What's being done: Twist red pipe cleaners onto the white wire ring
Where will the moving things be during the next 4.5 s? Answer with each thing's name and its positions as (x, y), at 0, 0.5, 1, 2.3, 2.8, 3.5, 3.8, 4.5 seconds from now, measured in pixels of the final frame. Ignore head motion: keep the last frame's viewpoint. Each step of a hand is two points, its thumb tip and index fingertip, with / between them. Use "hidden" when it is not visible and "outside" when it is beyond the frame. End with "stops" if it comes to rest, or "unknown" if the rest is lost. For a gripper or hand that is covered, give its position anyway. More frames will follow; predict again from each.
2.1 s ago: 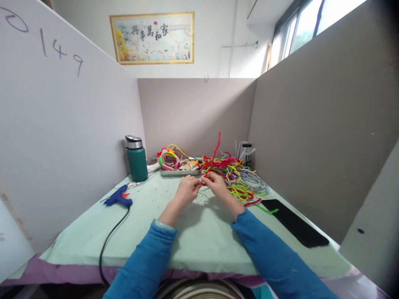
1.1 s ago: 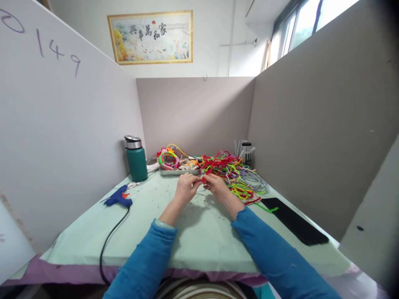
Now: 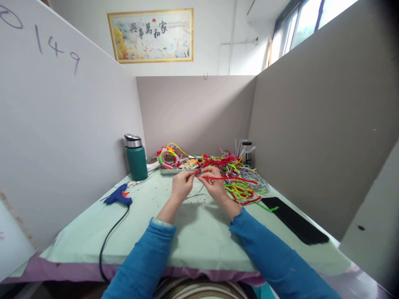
red pipe cleaner: (215, 178) (216, 170) (208, 174) (209, 168) (208, 169) (207, 176) (205, 178) (199, 180)
white wire ring: (195, 185) (199, 186) (201, 186) (194, 188) (196, 190) (202, 199) (202, 197) (196, 196)
left hand: (193, 175)/(196, 174) (201, 179)/(203, 180) (203, 180)/(206, 179) (192, 173)/(193, 172) (192, 175)/(195, 174) (204, 182)/(205, 182) (203, 181)/(203, 178) (194, 174)/(193, 177)
right hand: (200, 178)/(200, 179) (204, 172)/(205, 177) (203, 176)/(206, 180) (202, 175)/(201, 177) (198, 180)/(197, 181) (205, 171)/(205, 175) (204, 175)/(204, 179) (202, 174)/(200, 180)

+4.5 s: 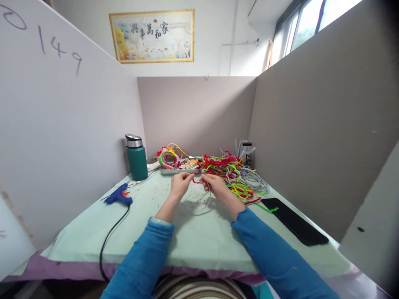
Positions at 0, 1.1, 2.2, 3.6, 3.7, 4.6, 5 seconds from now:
red pipe cleaner: (199, 180) (206, 170) (206, 167) (204, 174) stops
white wire ring: (196, 197) (196, 195) (198, 206) (198, 194) (198, 194) (198, 199) (197, 200)
left hand: (194, 174)/(193, 178) (194, 175)/(194, 178) (201, 187)/(204, 188) (196, 175)/(196, 176) (196, 175)/(196, 176) (198, 181)/(198, 183) (196, 181)/(197, 181)

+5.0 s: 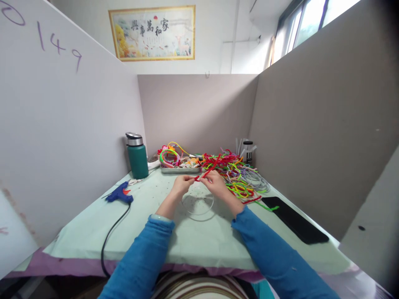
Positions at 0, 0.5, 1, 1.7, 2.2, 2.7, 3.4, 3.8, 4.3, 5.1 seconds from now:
red pipe cleaner: (207, 172) (207, 174) (205, 172) (205, 179) (205, 174) (205, 175) (206, 174) (204, 171) (195, 170) (206, 179)
white wire ring: (198, 199) (196, 200) (199, 205) (201, 202) (200, 196) (201, 192) (199, 195) (198, 198) (198, 198) (200, 209)
left hand: (196, 180)/(197, 180) (197, 182)/(199, 184) (203, 188)/(202, 189) (207, 184)/(205, 183) (200, 176)/(199, 179) (200, 176)/(197, 179) (201, 182)/(202, 184) (203, 182)/(200, 190) (201, 181)/(201, 185) (206, 186)/(202, 189)

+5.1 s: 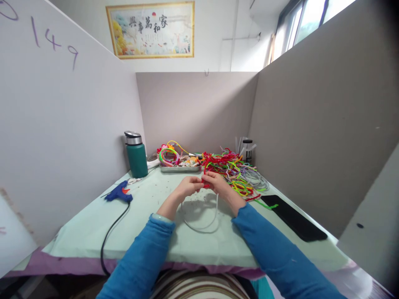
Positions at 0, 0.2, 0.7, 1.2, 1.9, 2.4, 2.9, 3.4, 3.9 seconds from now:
white wire ring: (200, 208) (202, 204) (202, 197) (199, 190) (200, 188) (200, 191) (197, 192) (198, 200) (203, 203)
left hand: (206, 185)/(202, 187) (206, 183)/(203, 181) (203, 178)/(202, 177) (199, 174)/(197, 179) (199, 176)/(200, 178) (199, 177)/(199, 184) (203, 177)/(203, 184) (204, 183)/(199, 191) (204, 186)/(201, 189)

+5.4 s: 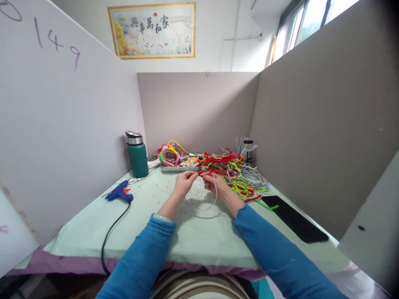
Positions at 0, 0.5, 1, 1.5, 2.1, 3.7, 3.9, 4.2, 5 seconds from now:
red pipe cleaner: (205, 173) (205, 174) (205, 173) (200, 173) (201, 171) (197, 175) stops
left hand: (199, 173)/(199, 175) (198, 175)/(199, 177) (198, 177)/(201, 179) (198, 178)/(200, 182) (200, 179)/(200, 185) (201, 178)/(198, 185) (201, 180)/(198, 185) (200, 177)/(195, 179) (200, 176)/(195, 178)

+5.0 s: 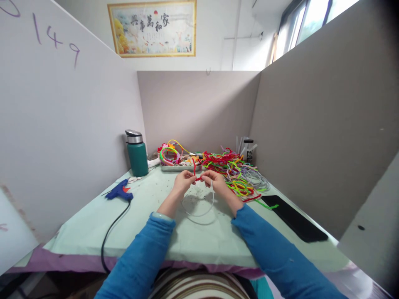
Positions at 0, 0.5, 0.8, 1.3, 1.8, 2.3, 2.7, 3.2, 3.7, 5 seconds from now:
red pipe cleaner: (195, 174) (196, 175) (196, 175) (195, 175) (198, 174) (199, 174) (200, 174) (198, 175) (198, 177) (200, 187)

